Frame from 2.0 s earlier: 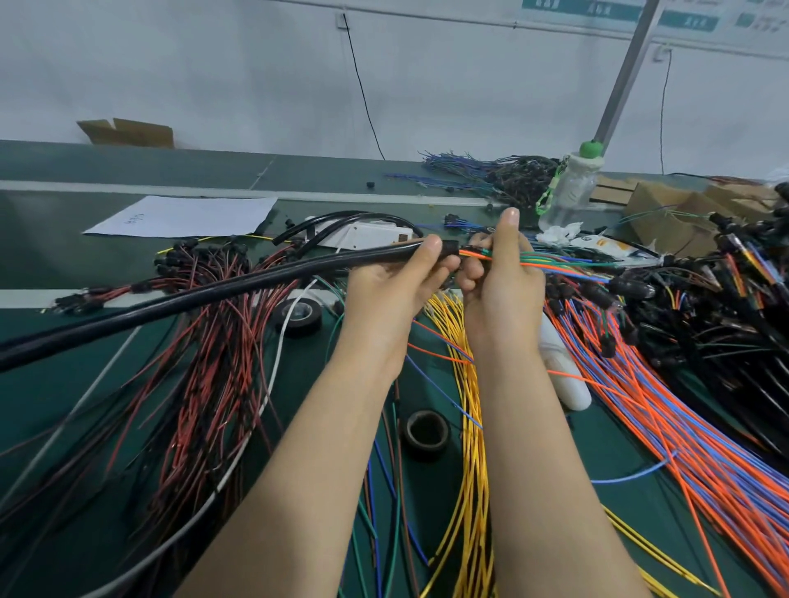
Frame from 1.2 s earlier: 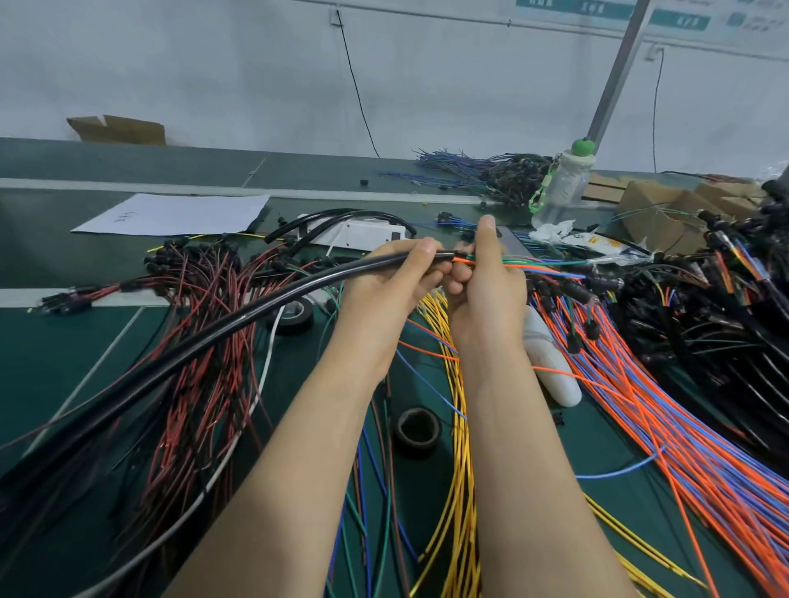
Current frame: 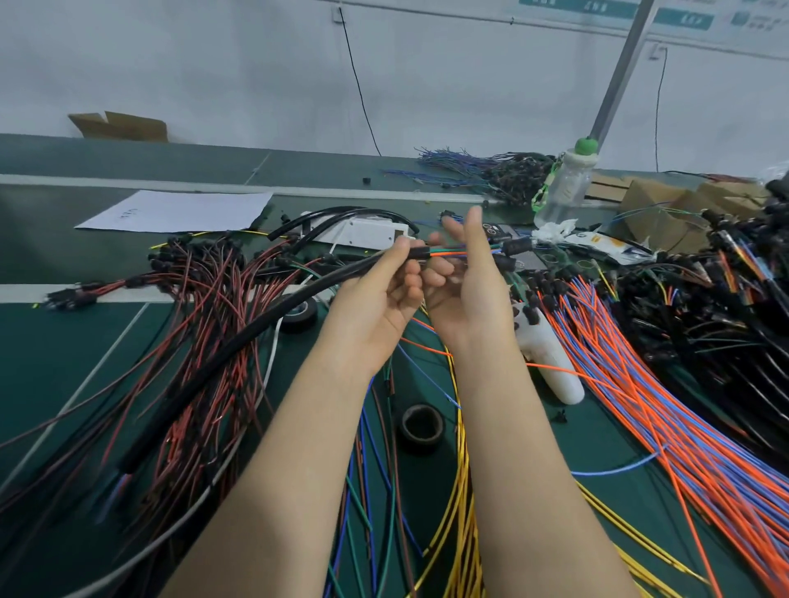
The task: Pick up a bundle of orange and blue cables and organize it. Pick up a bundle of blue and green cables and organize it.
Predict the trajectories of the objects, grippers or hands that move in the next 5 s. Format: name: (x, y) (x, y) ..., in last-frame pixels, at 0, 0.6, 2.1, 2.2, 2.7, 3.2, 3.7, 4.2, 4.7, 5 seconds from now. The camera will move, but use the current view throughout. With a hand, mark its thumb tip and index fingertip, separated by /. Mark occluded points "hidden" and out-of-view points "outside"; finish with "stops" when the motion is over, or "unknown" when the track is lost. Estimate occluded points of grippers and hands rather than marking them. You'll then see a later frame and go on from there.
black-sleeved wire harness: (296, 300) (311, 307) hidden hidden outside hidden hidden hidden hidden hidden
left hand: (407, 240)/(424, 250) (406, 248)/(413, 262) unknown
right hand: (468, 210)/(440, 228) (500, 211)/(476, 217) (498, 102)/(456, 119) (560, 47)/(531, 54) outside outside (362, 264)/(360, 272) (350, 312)/(355, 302) (383, 260)/(384, 249) (397, 273)/(397, 281)

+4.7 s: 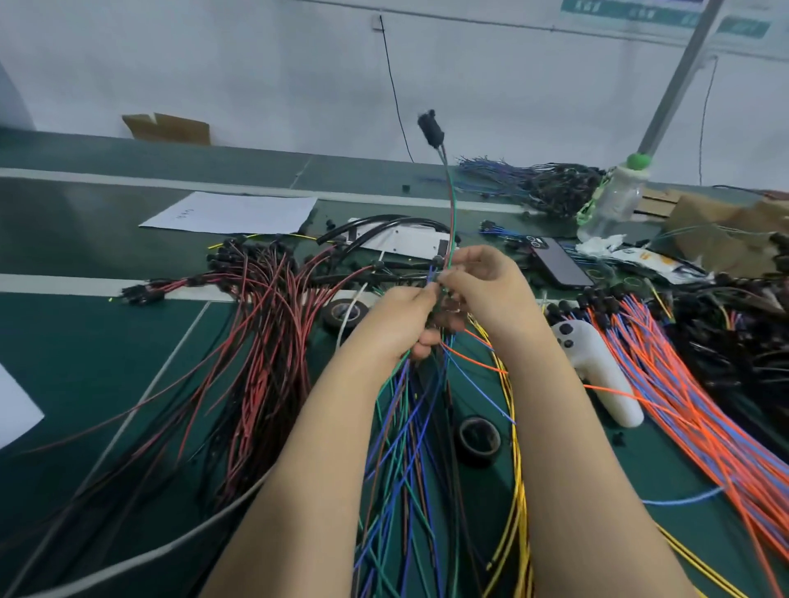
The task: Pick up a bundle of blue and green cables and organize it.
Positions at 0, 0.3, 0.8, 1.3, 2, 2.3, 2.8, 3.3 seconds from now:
bunch of multicolored wires with connectors: (435, 314) (428, 326) (434, 336) (456, 361) (423, 378) (423, 386) (422, 394) (420, 399)
left hand: (436, 282)/(452, 305) (426, 299)/(445, 320) (450, 269)/(472, 286) (473, 282)/(489, 294) (428, 316)/(448, 331) (436, 314)/(450, 332) (433, 317)/(451, 333) (435, 320)/(446, 341)
right hand: (443, 273)/(446, 262) (453, 286)/(455, 295) (474, 269)/(461, 266) (467, 267)/(459, 287) (449, 308)/(453, 316) (448, 294)/(449, 306) (451, 306)/(447, 311) (450, 308)/(451, 302)

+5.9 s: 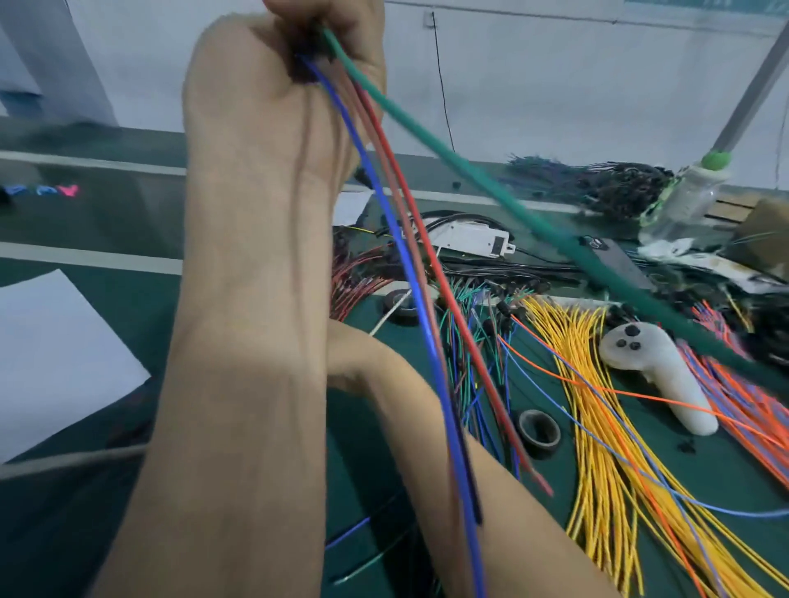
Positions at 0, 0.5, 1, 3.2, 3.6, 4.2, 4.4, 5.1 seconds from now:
bunch of multicolored wires with connectors: hidden hidden (456, 370) hidden hidden (436, 370) (439, 372) (465, 387)
pile of blue and green wires: (475, 376) (475, 376) (475, 376) (475, 376) (475, 376) (483, 424) (469, 435) (490, 437)

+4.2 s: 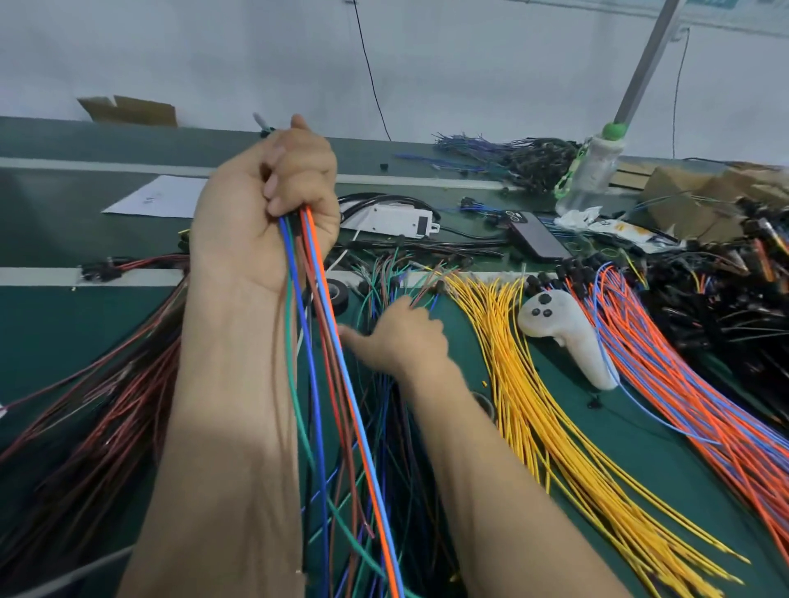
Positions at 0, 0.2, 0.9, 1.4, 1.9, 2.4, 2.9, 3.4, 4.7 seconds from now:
bunch of multicolored wires with connectors: (330, 364) (335, 366) (372, 377) (395, 398) (392, 397) (408, 395) (400, 395) (406, 377) (548, 271)
pile of blue and green wires: (392, 413) (377, 427) (388, 429) stops
left hand: (309, 157)/(294, 146) (329, 162)/(316, 135) (357, 175)/(357, 166) (405, 283)/(416, 289) (399, 285)/(417, 292) (436, 283)/(449, 290) (388, 258)/(405, 266) (402, 251)/(428, 255) (500, 289)/(508, 325)
right hand: (339, 327)/(409, 300) (364, 335)/(381, 288) (417, 291)/(429, 282) (491, 322)/(499, 304) (478, 279)/(475, 289) (439, 266)/(443, 258) (416, 311)/(430, 324) (414, 263)/(410, 290) (667, 189)/(643, 209)

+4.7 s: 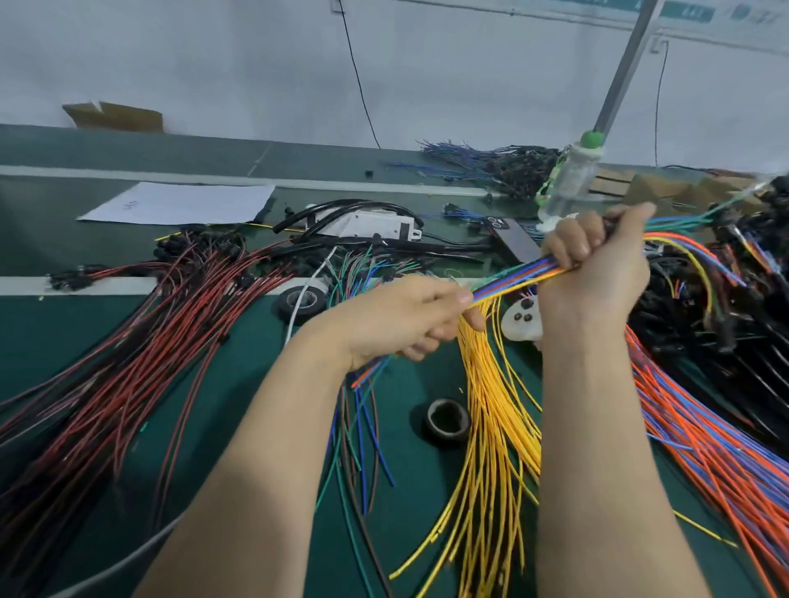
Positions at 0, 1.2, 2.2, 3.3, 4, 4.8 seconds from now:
bunch of multicolored wires with connectors: (518, 277) (534, 254) (517, 258) (562, 271) (563, 268) (570, 272)
left hand: (470, 295)/(479, 332) (407, 268)/(423, 296) (398, 264)/(417, 263) (439, 267)/(455, 257) (433, 267)/(454, 258) (443, 275)/(449, 271)
right hand: (633, 196)/(609, 216) (513, 218)/(488, 243) (467, 224)/(437, 252) (509, 227)/(507, 242) (507, 225)/(501, 242) (528, 231)/(509, 243)

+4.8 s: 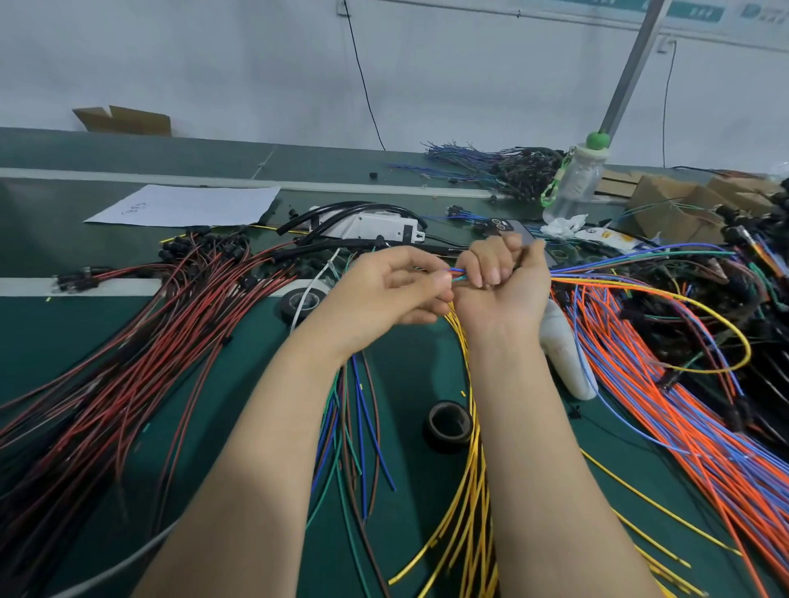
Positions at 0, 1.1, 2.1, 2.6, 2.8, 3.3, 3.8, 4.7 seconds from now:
left hand: (444, 277)/(450, 274) (449, 271)/(457, 274) (444, 284)/(450, 255) (443, 267)/(462, 259) (439, 274)/(459, 269) (435, 269)/(451, 269) (443, 275)/(459, 267) (436, 262)/(452, 274)
right hand: (531, 234)/(511, 245) (530, 240)/(516, 247) (498, 240)/(504, 248) (477, 252)/(494, 254) (478, 251)/(492, 253) (479, 239)/(487, 246) (485, 240)/(489, 247) (510, 240)/(498, 248)

